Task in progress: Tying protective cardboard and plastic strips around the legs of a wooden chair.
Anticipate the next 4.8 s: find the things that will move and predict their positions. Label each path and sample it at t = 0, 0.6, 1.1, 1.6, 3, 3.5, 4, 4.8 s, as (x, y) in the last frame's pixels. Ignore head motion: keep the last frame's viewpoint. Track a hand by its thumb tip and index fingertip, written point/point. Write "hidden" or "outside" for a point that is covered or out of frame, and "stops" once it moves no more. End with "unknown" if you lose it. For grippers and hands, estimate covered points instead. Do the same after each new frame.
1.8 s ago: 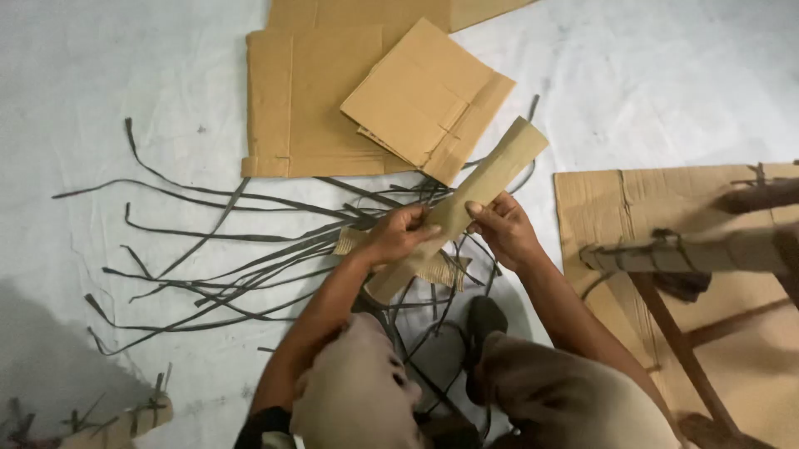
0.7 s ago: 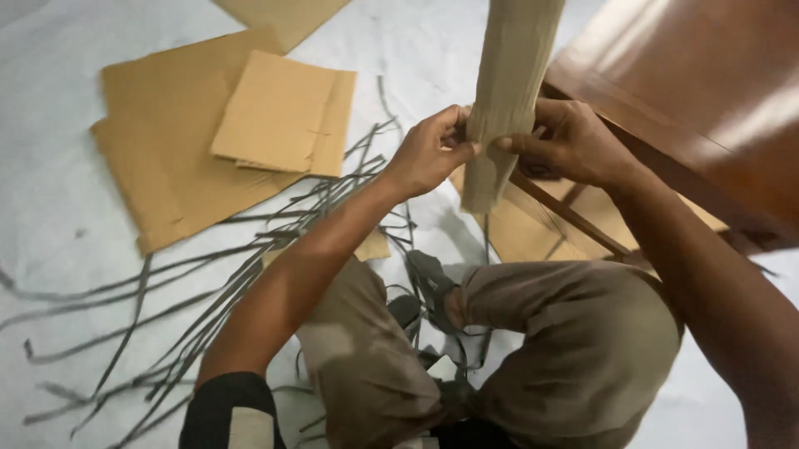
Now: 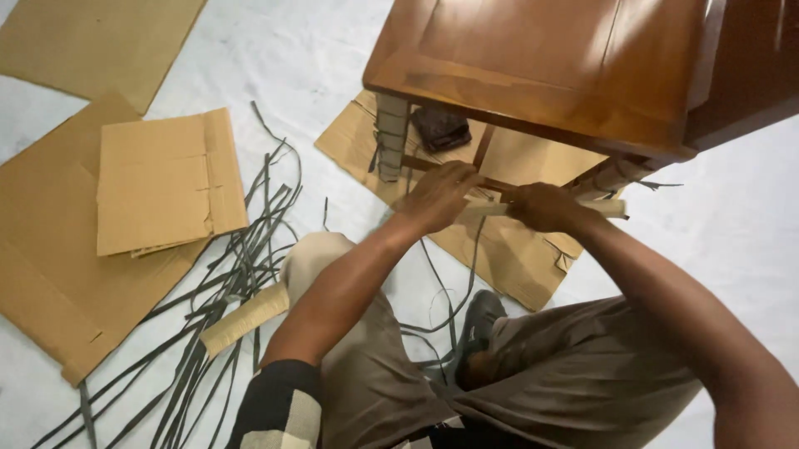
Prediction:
long cardboard strip: (531, 208) (503, 191) (502, 182) (503, 176) (485, 185) (465, 198) stops
short corrugated cardboard strip: (247, 318) (247, 318) (247, 318) (247, 318) (247, 318) (247, 318) (247, 318) (242, 296)
left hand: (464, 201)/(480, 178) (452, 189)/(456, 178) (446, 177)/(452, 161) (459, 193)/(469, 169) (412, 256)/(413, 237) (389, 297)/(386, 289) (383, 305)/(388, 307) (300, 283)/(285, 277)
right hand: (508, 217)/(501, 208) (531, 210)/(533, 201) (532, 206)/(530, 196) (526, 213)/(528, 191) (507, 216)/(516, 174) (402, 275)/(392, 256) (380, 289)/(384, 284) (405, 219)/(410, 207)

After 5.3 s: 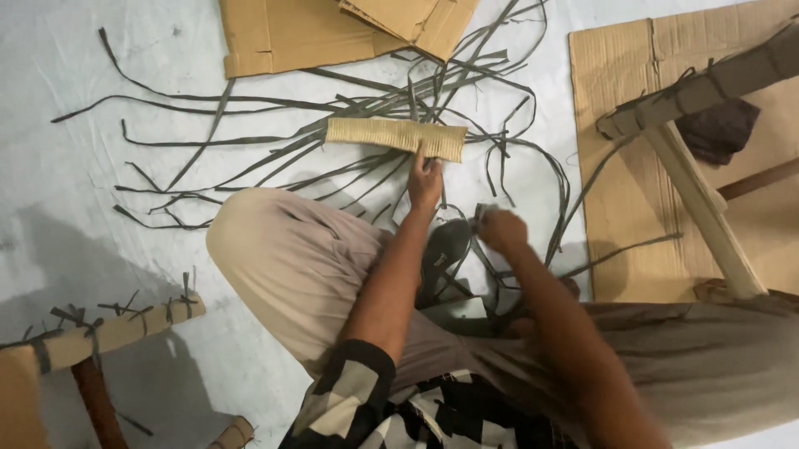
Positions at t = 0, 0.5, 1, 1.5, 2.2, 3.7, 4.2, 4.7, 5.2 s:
long cardboard strip: (704, 208) (704, 208) (704, 208) (704, 208) (704, 208) (745, 228) (715, 224) (707, 227) (716, 226)
short corrugated cardboard strip: (396, 136) (404, 163) stops
black plastic strip: hidden hidden (546, 211) (500, 226) (502, 222) (696, 297) (703, 290) (698, 301) (706, 293)
left hand: (440, 161)/(421, 141) (452, 166)/(453, 152) (512, 231)/(513, 231) (493, 251)/(485, 249) (513, 197)/(511, 198) (711, 282)/(765, 285) (708, 277)/(719, 274) (730, 292)/(726, 287) (764, 292)/(735, 279)
right hand: (478, 227)/(487, 226) (515, 195)/(508, 207) (632, 144)/(624, 146) (506, 221)/(500, 209) (508, 233)/(505, 236) (706, 302)/(697, 301) (712, 291)/(712, 300) (700, 292)/(705, 302) (696, 298)/(690, 299)

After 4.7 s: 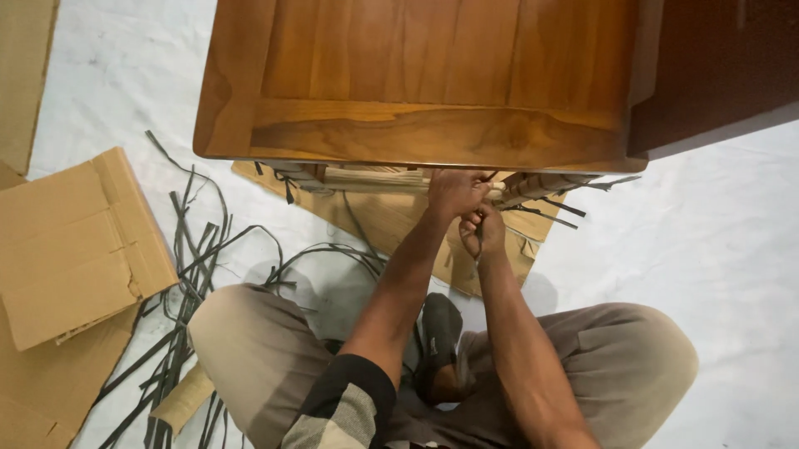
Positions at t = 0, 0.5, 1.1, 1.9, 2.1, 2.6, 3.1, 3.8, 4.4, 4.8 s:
left hand: (483, 185)/(483, 181) (487, 173)/(475, 177) (479, 192)/(484, 184) (482, 194)/(486, 191) (483, 196)/(486, 193) (481, 193)/(483, 189) (483, 196)/(485, 190) (485, 205)/(485, 188) (476, 183)/(474, 181) (471, 177)/(463, 166)
right hand: (474, 202)/(483, 204) (477, 207)/(478, 209) (483, 209)/(483, 205) (476, 199)/(478, 196) (484, 200)/(484, 199) (489, 201)/(497, 205) (487, 204)/(488, 200) (492, 199)/(487, 197) (490, 198)/(494, 195) (486, 210)/(488, 211)

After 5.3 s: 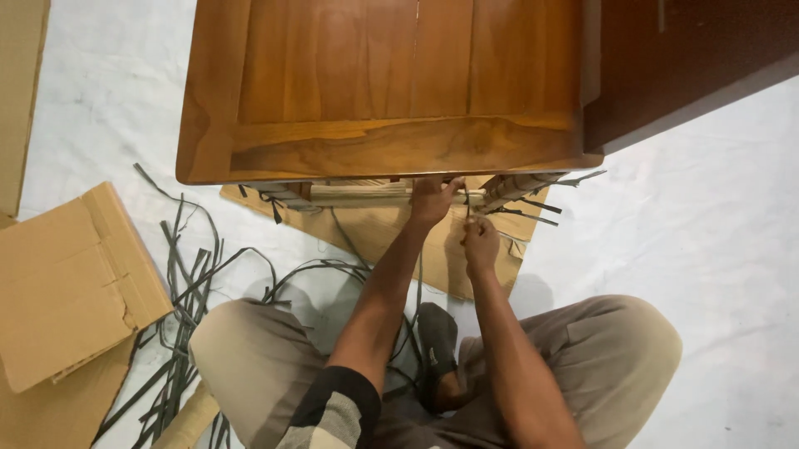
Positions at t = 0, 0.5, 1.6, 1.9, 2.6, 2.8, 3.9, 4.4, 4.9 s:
left hand: (461, 185)/(454, 177) (470, 191)/(467, 188) (469, 201)/(473, 197) (470, 199)/(473, 196) (470, 199)/(471, 193) (469, 200)/(473, 196) (464, 201)/(466, 197) (436, 215)/(447, 202) (339, 292)/(341, 287)
right hand: (470, 218)/(467, 225) (474, 204)/(476, 192) (478, 199)/(484, 201) (474, 201)/(474, 196) (476, 202)/(476, 197) (475, 201)/(476, 196) (461, 231)/(461, 238) (419, 258)/(426, 254) (419, 261)/(430, 252)

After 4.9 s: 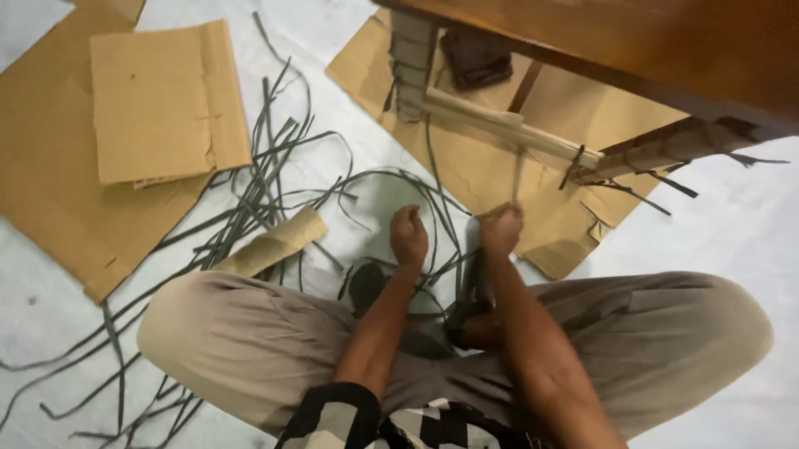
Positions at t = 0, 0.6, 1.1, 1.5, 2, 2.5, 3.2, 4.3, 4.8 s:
left hand: (415, 211)/(417, 208) (432, 252)/(434, 248) (393, 222)/(407, 226) (386, 223)/(400, 220) (378, 239)/(385, 247) (348, 264)/(349, 264) (321, 313)/(317, 315) (349, 317)/(346, 315) (295, 279)/(297, 279)
right hand: (493, 213)/(507, 208) (459, 216)/(457, 208) (411, 227)/(407, 226) (443, 286)/(444, 282) (381, 206)/(370, 224) (366, 200)/(376, 192) (370, 197)/(377, 187) (350, 185)/(345, 192) (330, 219)/(330, 229)

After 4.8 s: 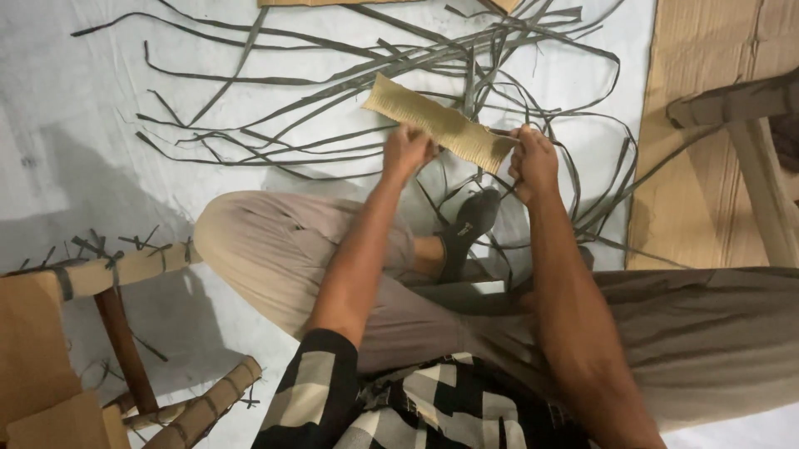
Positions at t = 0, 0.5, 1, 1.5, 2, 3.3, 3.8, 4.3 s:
black plastic strip: (502, 135) (468, 114) (539, 114) (494, 138) (575, 178) (548, 188) (540, 185) hidden
black plastic strip: hidden hidden hidden hidden hidden (434, 126) (427, 139) (488, 134)
left hand: (431, 141)/(427, 139) (454, 90)/(453, 91) (492, 193)/(493, 192) (494, 154)/(489, 157) (457, 188)/(467, 156) (425, 159)/(416, 145) (432, 155)/(428, 157) (506, 96)/(505, 94)
right hand: (524, 125)/(513, 134) (480, 136)/(477, 149) (540, 112)/(529, 118) (499, 140)/(494, 144) (623, 125)/(607, 144) (580, 162)/(562, 161) (562, 164)/(546, 166) (548, 123)/(525, 123)

